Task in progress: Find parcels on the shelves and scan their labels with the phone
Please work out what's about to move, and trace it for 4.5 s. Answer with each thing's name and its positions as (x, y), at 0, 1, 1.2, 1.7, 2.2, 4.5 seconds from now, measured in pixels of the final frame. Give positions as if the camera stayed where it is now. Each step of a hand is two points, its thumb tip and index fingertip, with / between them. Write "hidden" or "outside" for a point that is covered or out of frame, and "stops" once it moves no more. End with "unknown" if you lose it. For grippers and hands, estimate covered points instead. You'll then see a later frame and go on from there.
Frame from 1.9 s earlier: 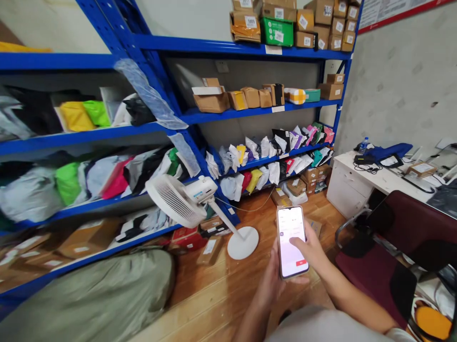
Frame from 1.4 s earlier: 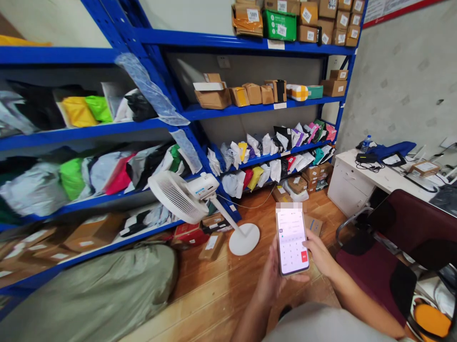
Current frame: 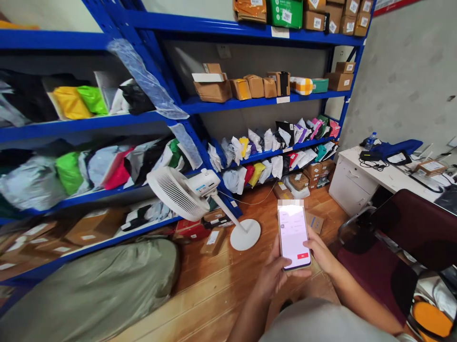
smartphone: (293, 235) (299, 178) (302, 160) (276, 143) (275, 138) (308, 144)
left hand: (289, 261)/(281, 227) (292, 180)/(294, 180) (297, 168)/(299, 164) (271, 141)/(276, 145) (270, 137)/(275, 141) (279, 150)/(282, 150)
right hand: (301, 244)/(291, 223) (305, 167)/(295, 174) (305, 152)/(293, 159) (280, 136)/(276, 141) (280, 127)/(275, 132) (311, 139)/(306, 142)

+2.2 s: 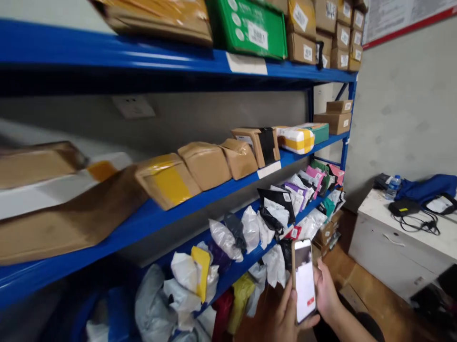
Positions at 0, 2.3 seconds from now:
smartphone: (304, 280) (374, 261)
left hand: (291, 284)/(295, 268) (323, 313)/(323, 297)
right hand: (312, 253)/(297, 257) (368, 240)/(363, 251)

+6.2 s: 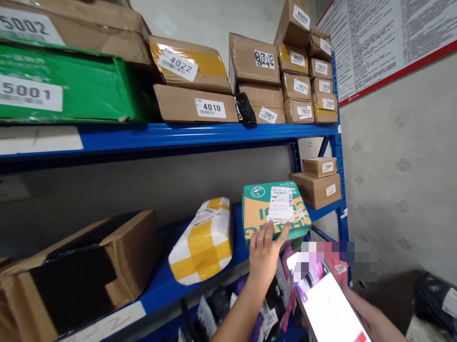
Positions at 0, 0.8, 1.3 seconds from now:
teal and orange box: (274, 210) (263, 208) (263, 209)

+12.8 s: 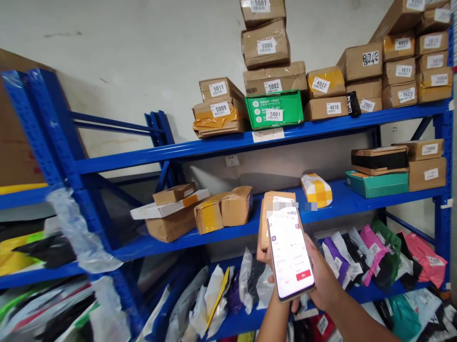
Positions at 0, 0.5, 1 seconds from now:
smartphone: (289, 252) (289, 255) (305, 256)
right hand: (302, 238)/(290, 226) (301, 239)/(283, 232) (314, 293)/(302, 230)

